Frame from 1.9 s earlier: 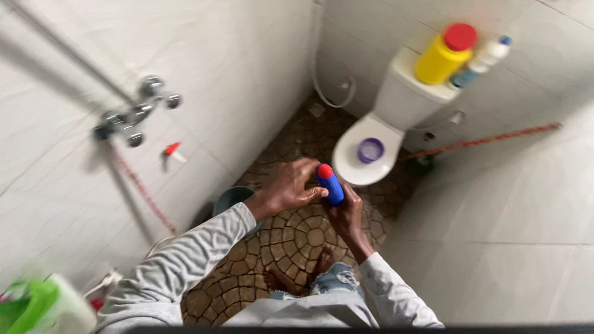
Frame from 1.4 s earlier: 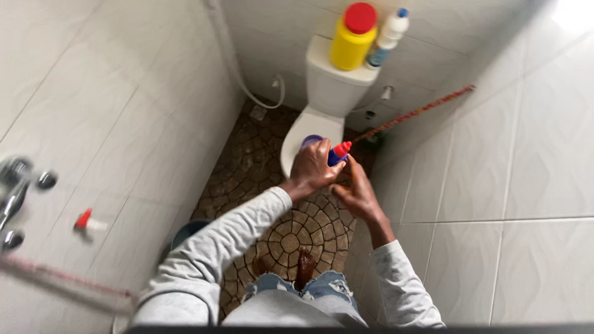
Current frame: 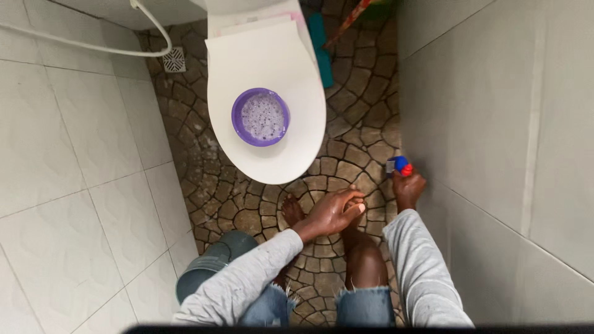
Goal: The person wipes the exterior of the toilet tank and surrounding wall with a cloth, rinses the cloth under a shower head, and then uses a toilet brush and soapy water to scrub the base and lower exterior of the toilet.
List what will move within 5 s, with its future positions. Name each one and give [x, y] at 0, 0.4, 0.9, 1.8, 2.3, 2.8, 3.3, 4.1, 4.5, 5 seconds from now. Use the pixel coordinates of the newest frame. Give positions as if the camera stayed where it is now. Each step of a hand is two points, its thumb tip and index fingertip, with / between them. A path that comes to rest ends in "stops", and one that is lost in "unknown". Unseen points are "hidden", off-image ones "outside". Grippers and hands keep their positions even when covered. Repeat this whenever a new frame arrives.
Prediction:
blue bottle with red cap: [402, 166] [397, 167] [396, 177] [393, 196] stops
yellow jar with red lid: hidden hidden outside hidden hidden hidden hidden [362, 176] [366, 156] [389, 173]
right hand: [395, 169]/[402, 173] [399, 174]/[407, 171] [367, 198]/[381, 183] outside/[268, 256] unknown

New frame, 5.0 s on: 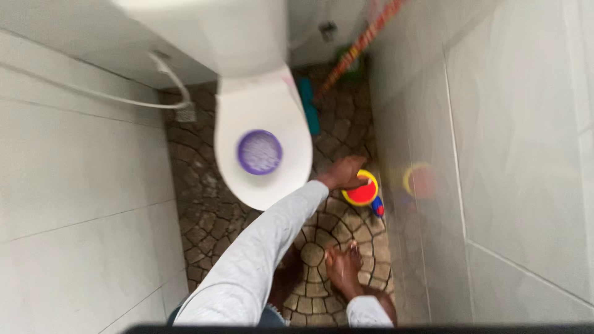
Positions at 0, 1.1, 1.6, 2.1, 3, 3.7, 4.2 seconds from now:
white bottle with blue cap: hidden outside outside hidden hidden [374, 157] [383, 170]
left hand: [367, 183]/[364, 161] outside/[16, 223] unknown
right hand: [329, 256]/[331, 254] outside outside unknown

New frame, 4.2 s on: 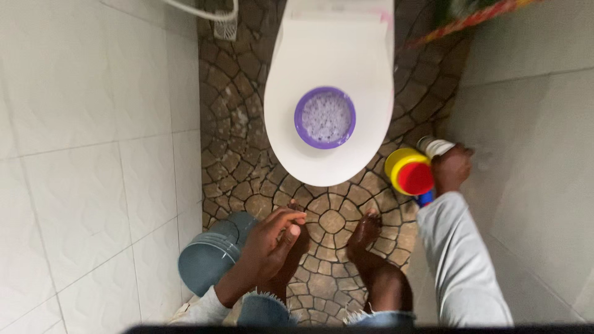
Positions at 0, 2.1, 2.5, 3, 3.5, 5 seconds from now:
white bottle with blue cap: [436, 149] [439, 179] stops
purple cloth: hidden hidden hidden outside [299, 135] hidden

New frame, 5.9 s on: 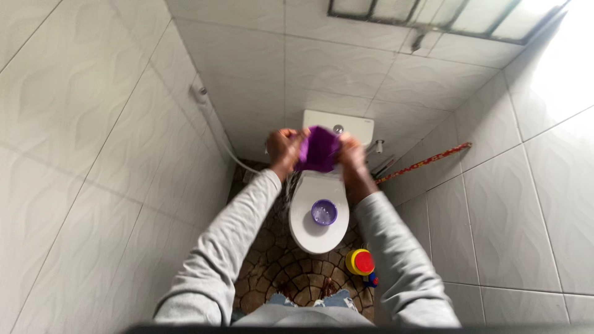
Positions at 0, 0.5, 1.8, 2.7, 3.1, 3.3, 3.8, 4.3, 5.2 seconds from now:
purple cloth: [319, 149] [336, 160] [324, 108] [326, 114] [367, 123] [369, 123] [361, 130] [365, 130] [336, 153]
left hand: [308, 129]/[301, 141] [350, 171]/[351, 170] [331, 164]/[332, 163] [328, 151]/[328, 151] [330, 151]/[327, 139] [327, 140]/[326, 125] [319, 138]/[323, 127] [311, 132]/[322, 128] [304, 136]/[316, 127]
right hand: [345, 133]/[337, 139] [351, 158]/[347, 160] [316, 119]/[313, 106] [320, 128]/[316, 116] [358, 138]/[355, 124] [359, 138]/[358, 121] [361, 145]/[350, 128] [367, 146]/[359, 130] [341, 150]/[340, 152]

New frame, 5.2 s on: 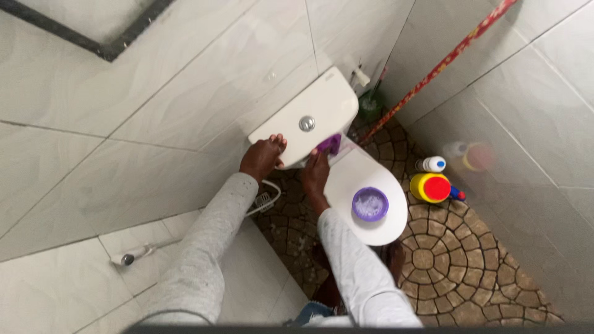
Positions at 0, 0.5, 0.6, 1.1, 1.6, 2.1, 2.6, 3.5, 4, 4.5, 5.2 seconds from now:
purple cloth: [329, 145] [351, 129] [355, 112] [341, 70] [282, 102] [260, 113] [253, 127] [287, 60] [178, 79] [172, 66] [329, 19]
left hand: [279, 160]/[283, 138] [282, 162]/[283, 136] [282, 162]/[282, 136] [286, 157]/[283, 136] [294, 159]/[288, 148] [292, 159]/[282, 145] [296, 156]/[285, 138] [295, 155]/[282, 132] [296, 154]/[285, 133] [280, 151]/[277, 132] [290, 161]/[278, 128]
right hand: [333, 139]/[332, 134] [334, 134]/[338, 126] [335, 123]/[348, 104] [348, 76]/[344, 66] [288, 88]/[287, 94] [248, 125]/[257, 124] [248, 130]/[260, 126] [281, 90]/[279, 69] [203, 114]/[180, 98] [190, 97]/[158, 82] [298, 51]/[297, 39]

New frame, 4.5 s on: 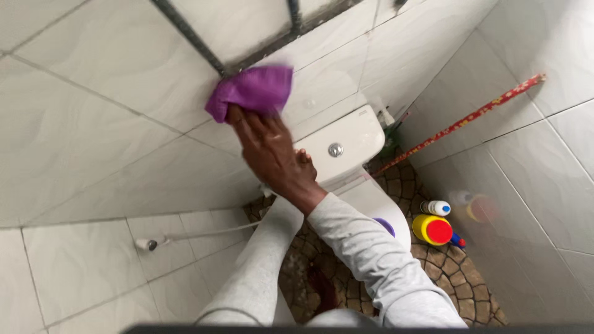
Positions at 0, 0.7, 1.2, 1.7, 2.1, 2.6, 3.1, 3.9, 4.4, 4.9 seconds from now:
purple cloth: [251, 93] [369, 67] [363, 92] [366, 119] [341, 140] [353, 136] [364, 104] [347, 136] [324, 146] [298, 161]
left hand: [305, 174]/[304, 156] [314, 184]/[306, 153] [314, 182]/[306, 150] [312, 182]/[304, 149] [314, 179]/[302, 148] [317, 172]/[304, 148] [323, 174]/[303, 155] [323, 175]/[304, 164] [331, 166]/[302, 149] [312, 154]/[298, 145]
right hand: [257, 120]/[241, 105] [339, 89]/[338, 79] [354, 97]/[350, 93] [349, 137]/[357, 117] [346, 151]/[335, 138] [347, 151]/[342, 135] [371, 113]/[373, 109] [357, 146]/[344, 132] [333, 149]/[328, 128] [354, 169]/[341, 125]

